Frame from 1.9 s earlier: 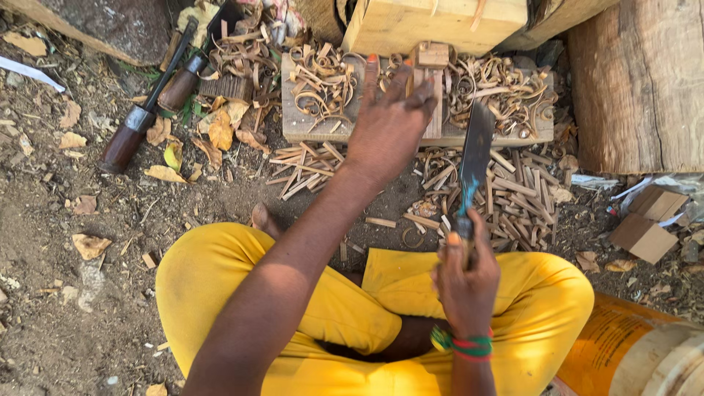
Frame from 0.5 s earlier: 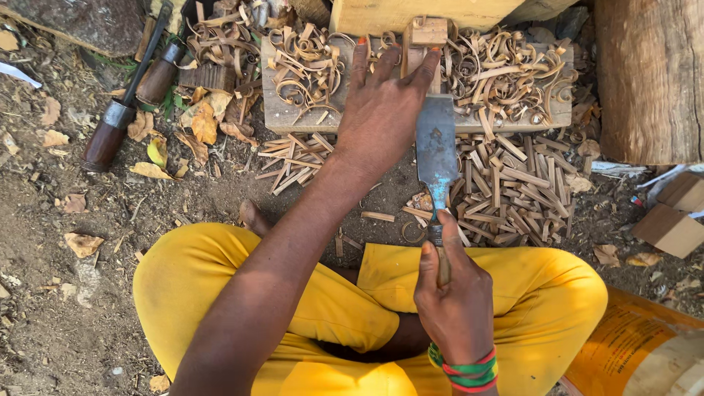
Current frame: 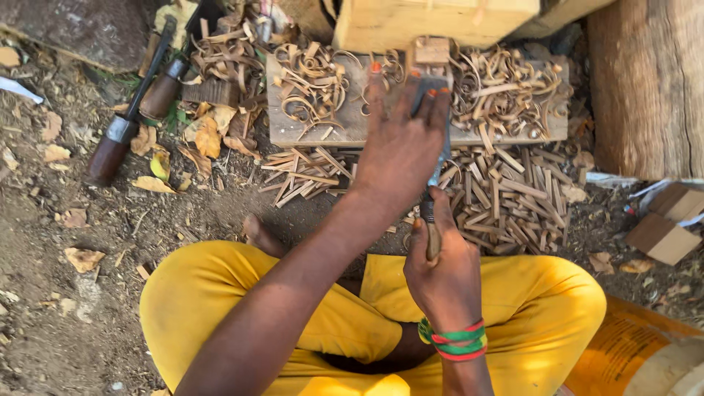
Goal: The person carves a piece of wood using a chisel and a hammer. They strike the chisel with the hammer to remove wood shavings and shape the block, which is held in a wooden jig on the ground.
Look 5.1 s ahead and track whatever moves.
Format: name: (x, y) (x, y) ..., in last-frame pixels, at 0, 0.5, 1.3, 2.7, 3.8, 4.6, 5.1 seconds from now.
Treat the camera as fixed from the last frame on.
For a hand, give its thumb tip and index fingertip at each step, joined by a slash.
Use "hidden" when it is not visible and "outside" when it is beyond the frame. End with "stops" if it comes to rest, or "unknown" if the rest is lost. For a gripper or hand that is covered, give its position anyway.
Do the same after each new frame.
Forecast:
wide chisel with blue neck and wooden handle: (432, 176) (466, 204) (480, 244) (583, 282) (582, 261) (578, 262) (576, 262)
small thin wooden strip: hidden hidden hidden hidden (413, 119) (416, 97) (407, 78)
left hand: (416, 155)/(438, 89) (407, 108)/(446, 79) (312, 109)/(314, 100) (460, 192)/(478, 186) (409, 106)/(409, 82) (398, 81)/(396, 77) (396, 80)/(398, 69)
right hand: (421, 227)/(436, 190) (452, 244)/(461, 216) (482, 288)/(491, 258) (545, 294)/(550, 286) (547, 278)/(550, 273) stops

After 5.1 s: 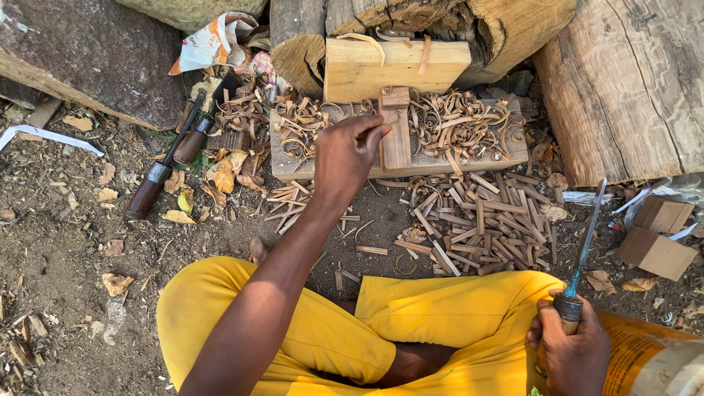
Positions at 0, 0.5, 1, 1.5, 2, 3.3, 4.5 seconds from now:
wide chisel with blue neck and wooden handle: (573, 282) (571, 284) (473, 256) (454, 199) (473, 134) (514, 99) (464, 123)
small thin wooden strip: (387, 122) hidden hidden hidden hidden (414, 122) hidden
left hand: (378, 125)/(380, 116) (392, 132)/(397, 115) (397, 130)/(401, 117) (396, 127)/(402, 114) (400, 131)/(406, 118) (404, 133)/(410, 124) (403, 138)/(411, 128)
right hand: (544, 305)/(548, 295) (542, 303)/(546, 297) (480, 303)/(487, 251) (569, 246)/(486, 193) (558, 116)/(574, 96) (586, 68)/(554, 84) (543, 90)/(506, 111)

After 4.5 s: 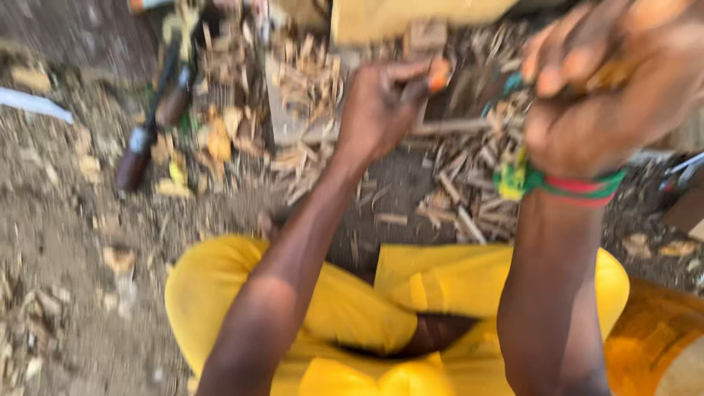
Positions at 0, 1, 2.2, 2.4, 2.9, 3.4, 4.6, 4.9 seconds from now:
wide chisel with blue neck and wooden handle: (528, 79) (539, 81) (481, 79) (556, 98) (599, 65) (589, 48) (503, 79) (579, 64)
right hand: (665, 33)/(591, 62) (656, 45)/(609, 59) (587, 28)/outside (669, 31)/outside outside outside (626, 19)/outside (661, 39)/(648, 17)

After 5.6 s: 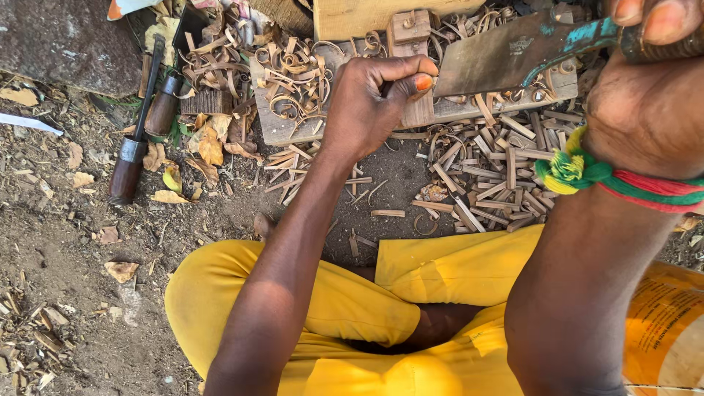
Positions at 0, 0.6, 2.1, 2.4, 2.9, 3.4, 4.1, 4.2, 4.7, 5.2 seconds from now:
wide chisel with blue neck and wooden handle: (592, 35) (563, 47) (542, 79) (547, 129) (494, 190) (436, 201) (457, 202) (455, 202) (450, 206) (445, 204)
small thin wooden strip: (435, 81) hidden hidden hidden hidden (443, 81) (407, 62) (405, 58) stops
left hand: (417, 82)/(432, 65) (424, 79)/(433, 62) (424, 87)/(438, 74) (411, 82)/(444, 61) (405, 79)/(416, 63) (415, 101)/(424, 93) (399, 101)/(401, 79) (405, 96)/(408, 77) (401, 100)/(411, 73) (398, 98)/(414, 77)
right hand: (684, 10)/outside (660, 10)/(628, 7) (651, 8)/(613, 17) outside/(659, 126) (565, 264)/(539, 202) (482, 260)/(458, 223) (469, 254)/(468, 223) (468, 253)/(469, 222) (439, 258)/(453, 215) (438, 254)/(462, 218)

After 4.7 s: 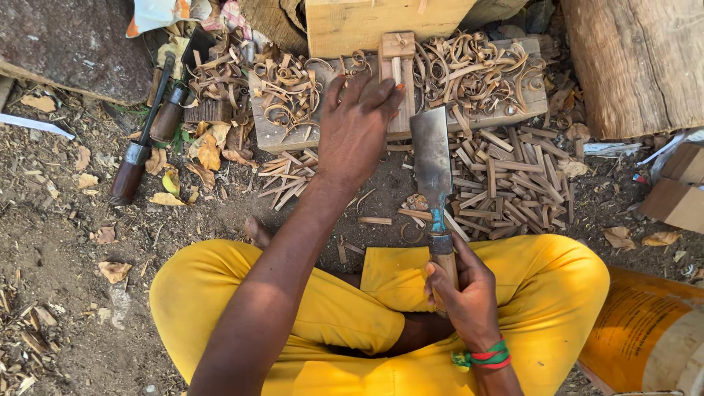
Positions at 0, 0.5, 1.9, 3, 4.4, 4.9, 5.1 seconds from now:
wide chisel with blue neck and wooden handle: (437, 217) (432, 215) (434, 207) (427, 203) (420, 197) (415, 173) (416, 174)
left hand: (388, 116)/(398, 92) (386, 114)/(400, 95) (374, 116)/(402, 89) (383, 124)/(405, 92) (423, 188)/(427, 151) (420, 178)/(423, 125) (420, 178)/(424, 127)
right hand: (425, 267)/(440, 226) (425, 263)/(448, 229) (423, 258)/(444, 219) (420, 253)/(437, 217) (408, 251)/(425, 212) (408, 216)/(420, 179) (410, 226)/(425, 190)

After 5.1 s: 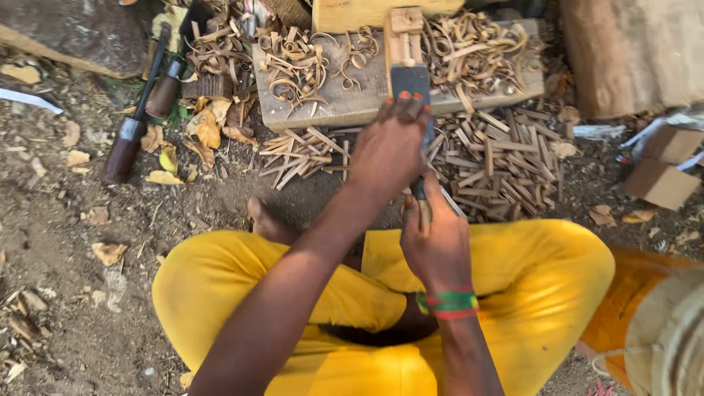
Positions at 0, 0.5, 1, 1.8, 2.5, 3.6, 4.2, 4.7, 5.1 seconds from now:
wide chisel with blue neck and wooden handle: (417, 154) (415, 148) (417, 147) (413, 123) (498, 164) (438, 185) (422, 158) (413, 119) (461, 170)
left hand: (419, 158)/(424, 107) (414, 140)/(423, 96) (421, 143)/(427, 105) (403, 132)/(417, 101) (358, 71)/(380, 50) (369, 91)/(406, 69) (417, 141)/(423, 106) (405, 108)/(419, 76) (389, 93)/(415, 72)
right hand: (411, 204)/(426, 169) (408, 199)/(419, 161) (411, 203)/(417, 172) (408, 186)/(417, 153) (492, 195)/(489, 161) (431, 234)/(445, 200) (417, 214)/(428, 173) (406, 175)/(422, 138) (437, 200)/(450, 169)

